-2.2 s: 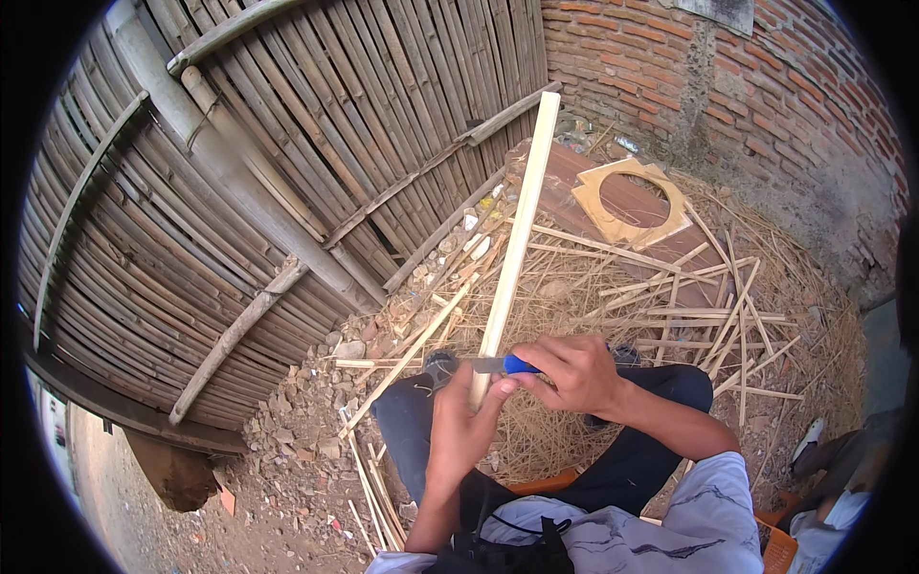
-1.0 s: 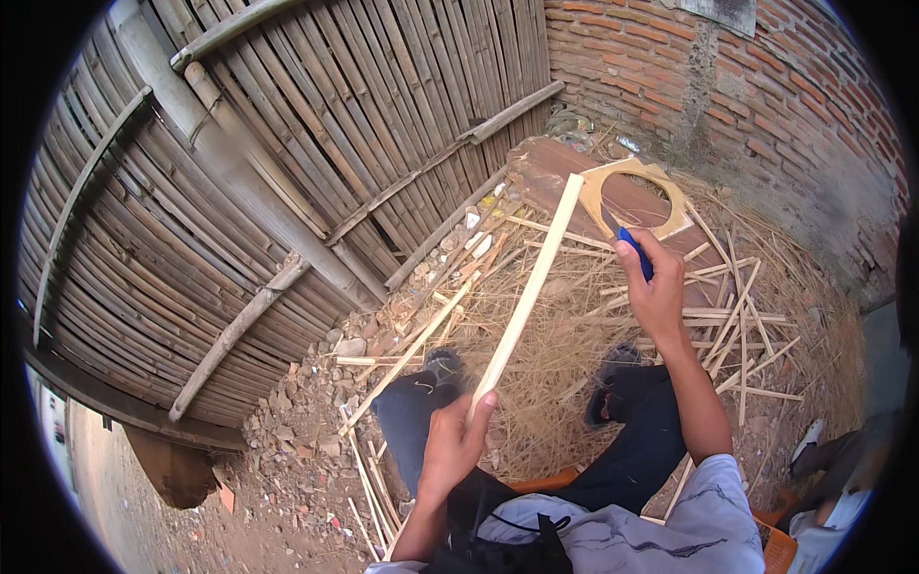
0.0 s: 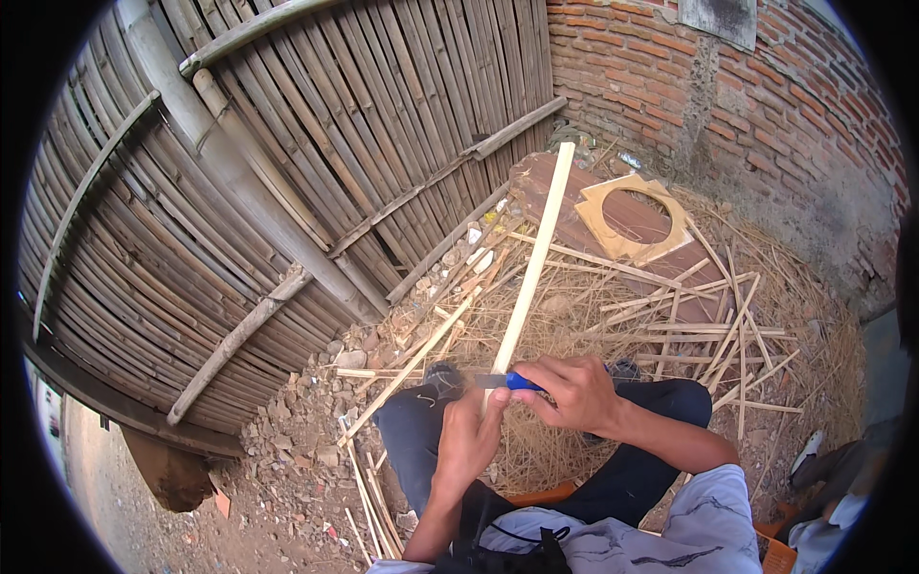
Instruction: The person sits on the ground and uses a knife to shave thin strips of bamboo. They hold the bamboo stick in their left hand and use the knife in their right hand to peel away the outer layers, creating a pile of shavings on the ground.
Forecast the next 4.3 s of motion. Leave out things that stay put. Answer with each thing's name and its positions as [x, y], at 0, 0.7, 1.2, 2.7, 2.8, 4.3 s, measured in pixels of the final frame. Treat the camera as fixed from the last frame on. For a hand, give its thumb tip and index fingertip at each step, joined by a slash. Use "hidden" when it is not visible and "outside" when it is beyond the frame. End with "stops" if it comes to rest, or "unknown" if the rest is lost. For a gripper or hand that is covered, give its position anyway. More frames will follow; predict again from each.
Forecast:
long pale bamboo strip: [526, 294] [526, 294] [532, 333] [522, 294] [525, 294] [510, 306]
blue-handled utility knife: [517, 380] [516, 381] [611, 268] [513, 385] [517, 380] [577, 306]
left hand: [504, 388]/[499, 396] [499, 383]/[499, 411] [495, 419]/[495, 439] [503, 394]/[498, 403] [503, 394]/[498, 404] [486, 392]/[489, 409]
right hand: [516, 396]/[518, 371] [512, 398]/[517, 374] [599, 267]/[606, 262] [514, 392]/[519, 372] [517, 385]/[522, 365] [572, 316]/[576, 299]

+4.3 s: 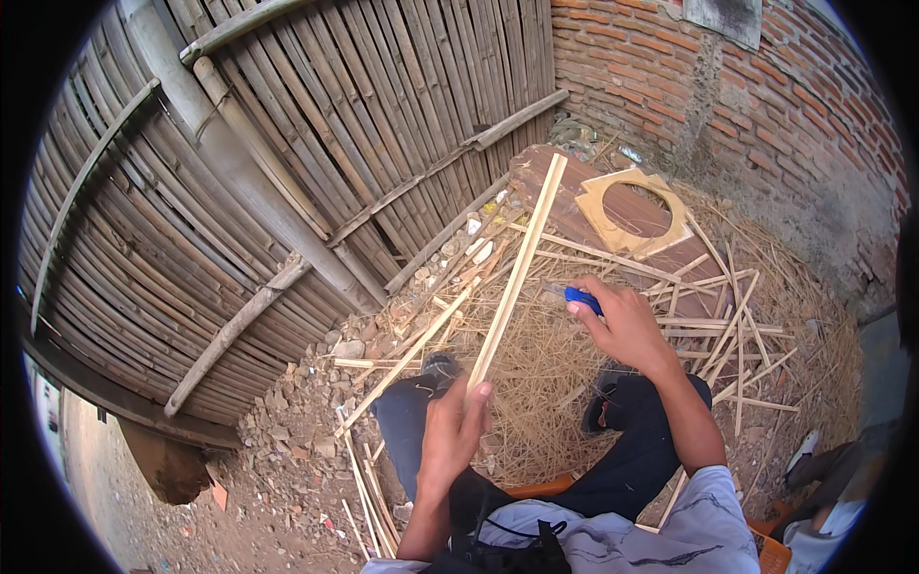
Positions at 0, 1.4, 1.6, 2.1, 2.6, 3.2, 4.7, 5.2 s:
long pale bamboo strip: [510, 296] [536, 282] [539, 282] [534, 295] [529, 335] [475, 321] [532, 293] [530, 296]
blue-handled utility knife: [577, 297] [522, 365] [522, 363] [540, 331] [610, 241] [576, 357] [526, 370] [531, 355]
left hand: [485, 383]/[487, 400] [494, 388]/[501, 378] [494, 390]/[500, 377] [486, 394]/[492, 382] [480, 417]/[484, 417] [443, 406]/[467, 409] [495, 397]/[507, 414] [494, 395]/[501, 421]
right hand: [572, 307]/[576, 290] [515, 381]/[525, 359] [515, 378]/[526, 355] [530, 345]/[545, 328] [601, 238]/[609, 229] [585, 377]/[586, 360] [523, 383]/[531, 358] [529, 366]/[538, 343]

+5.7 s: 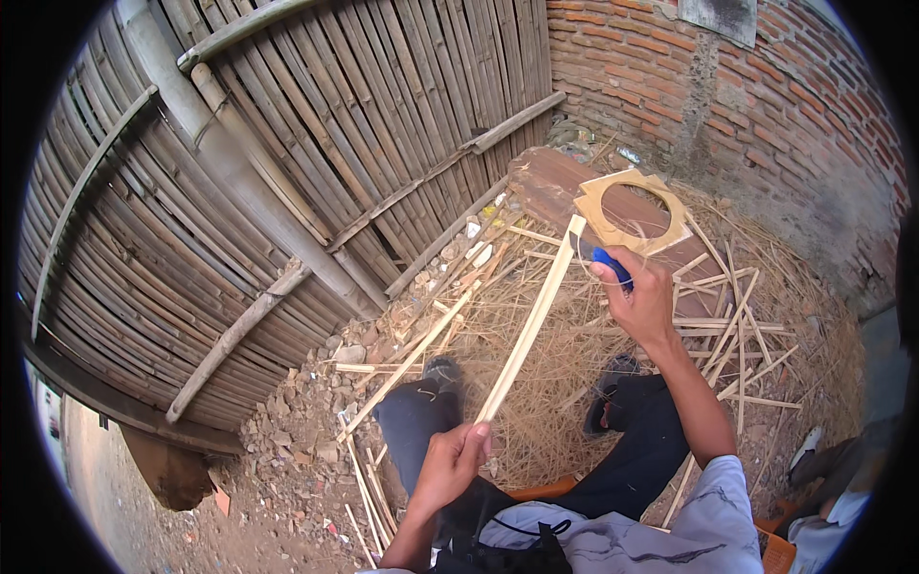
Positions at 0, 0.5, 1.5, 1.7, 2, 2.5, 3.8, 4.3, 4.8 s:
long pale bamboo strip: [528, 334] [478, 335] [383, 290] [462, 332] [502, 339] [536, 332] [556, 267] [559, 269] [564, 274]
blue-handled utility knife: [606, 260] [636, 246] [590, 293] [605, 285] [630, 272] [659, 255] [541, 358] [544, 354] [563, 329]
left hand: [483, 424]/[485, 450] [443, 426]/[450, 453] [272, 393]/[303, 370] [334, 382]/[377, 362] [376, 369]/[439, 342] [503, 433]/[483, 403] [504, 391]/[503, 384] [508, 391]/[506, 375] [501, 401]/[499, 388]
right hand: [589, 274]/[598, 260] [625, 242]/[635, 240] [571, 297]/[563, 277] [590, 274]/[567, 269] [610, 259]/[588, 264] [638, 245]/[618, 251] [535, 376]/[544, 351] [539, 370]/[550, 346] [555, 342]/[570, 322]

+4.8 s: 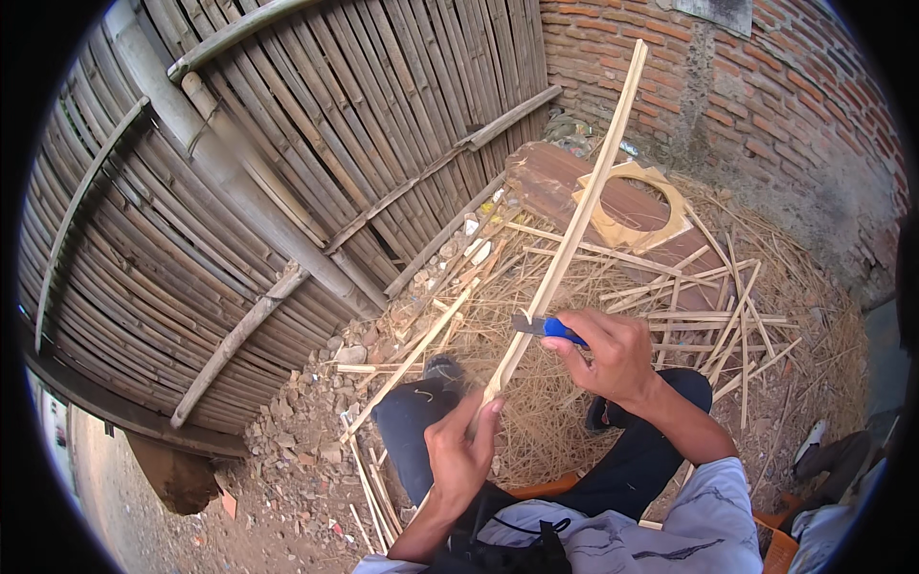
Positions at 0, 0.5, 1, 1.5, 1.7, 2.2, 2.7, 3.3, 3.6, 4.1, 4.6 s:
long pale bamboo strip: [556, 273] [542, 297] [533, 268] [533, 268] [535, 270] [536, 281] [541, 289] [519, 313] [519, 285] [525, 281] [529, 278]
blue-handled utility knife: [554, 329] [607, 281] [522, 376] [523, 375] [542, 350] [568, 310] [565, 314] [601, 278] [518, 375] [512, 386] [516, 379]
left hand: [495, 403]/[492, 389] [486, 419]/[491, 418] [496, 399]/[501, 398] [499, 397]/[506, 404] [497, 404]/[504, 422] [491, 419]/[497, 436] [494, 416]/[489, 423] [473, 436]/[458, 453] [494, 412]/[475, 428] [502, 401]/[490, 404] [498, 398]/[486, 406]
right hand: [547, 342]/[562, 321] [595, 286]/[599, 280] [515, 391]/[524, 368] [517, 389]/[526, 367] [534, 360]/[546, 338] [554, 324]/[566, 303] [553, 327]/[565, 309] [588, 285]/[596, 274] [511, 391]/[522, 369] [509, 400]/[513, 378] [511, 392]/[522, 369]

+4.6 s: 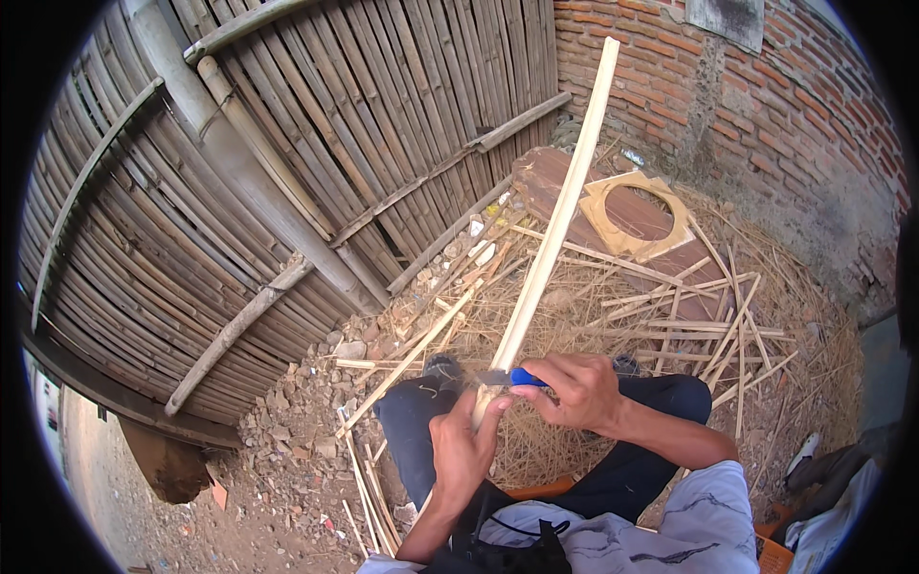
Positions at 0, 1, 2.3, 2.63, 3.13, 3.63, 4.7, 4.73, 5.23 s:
long pale bamboo strip: [537, 278] [534, 308] [561, 333] [572, 325] [559, 280] [548, 279] [534, 306] [532, 303] [548, 297]
blue-handled utility knife: [521, 377] [581, 293] [610, 301] [615, 310] [541, 373] [527, 386] [619, 303] [601, 322] [523, 395]
left hand: [503, 396]/[490, 403] [485, 423]/[469, 445] [485, 443]/[475, 437] [515, 418]/[509, 402] [518, 407]/[513, 396] [519, 397]/[508, 394] [489, 425]/[487, 434] [488, 422]/[486, 432] [509, 405]/[502, 410]
right hand: [516, 390]/[528, 368] [575, 293]/[585, 281] [571, 308]/[561, 306] [574, 316]/[564, 312] [530, 389]/[542, 364] [523, 399]/[531, 374] [602, 312]/[611, 299] [584, 329]/[595, 314] [518, 409]/[527, 385]

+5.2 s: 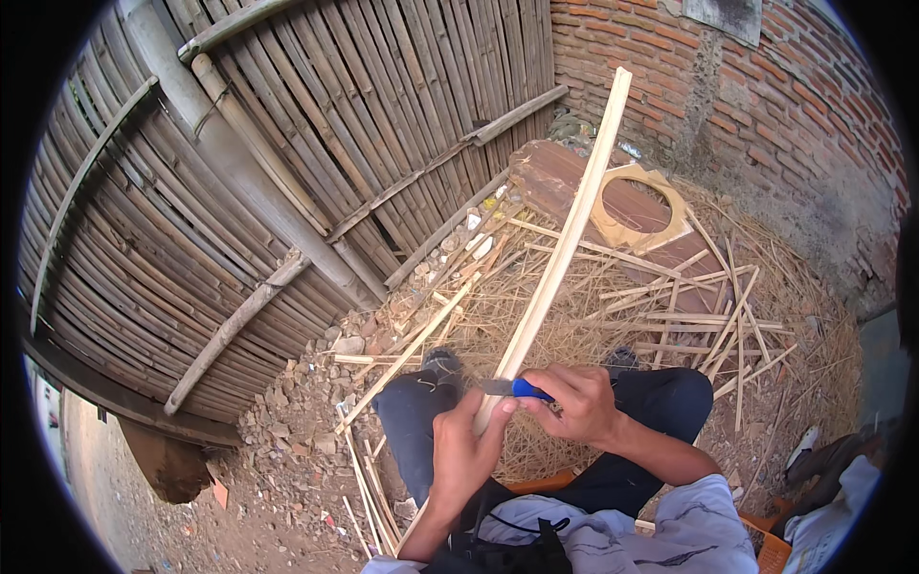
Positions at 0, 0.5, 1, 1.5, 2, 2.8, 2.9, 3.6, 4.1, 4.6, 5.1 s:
long pale bamboo strip: [547, 288] [557, 287] [556, 299] [547, 344] [458, 313] [572, 325] [577, 323] [569, 270] [569, 272] [576, 276] [575, 290]
blue-handled utility knife: [523, 387] [534, 380] [554, 358] [643, 261] [617, 321] [614, 302] [630, 294] [539, 370] [538, 371] [560, 351] [585, 319]
left hand: [508, 398]/[502, 403] [510, 395]/[502, 403] [504, 405]/[496, 415] [481, 445]/[471, 466] [433, 427]/[430, 440] [504, 404]/[510, 395] [496, 413]/[499, 402] [495, 400]/[505, 404] [501, 403]/[506, 402] [502, 408]/[505, 414] [496, 423]/[497, 432]
right hand: [518, 402]/[527, 378] [524, 392]/[537, 371] [540, 368]/[556, 352] [633, 264]/[636, 262] [614, 335]/[616, 307] [581, 305]/[570, 309] [598, 296]/[584, 298] [529, 386]/[543, 362] [528, 386]/[545, 364] [545, 366]/[562, 346] [574, 328]/[588, 313]

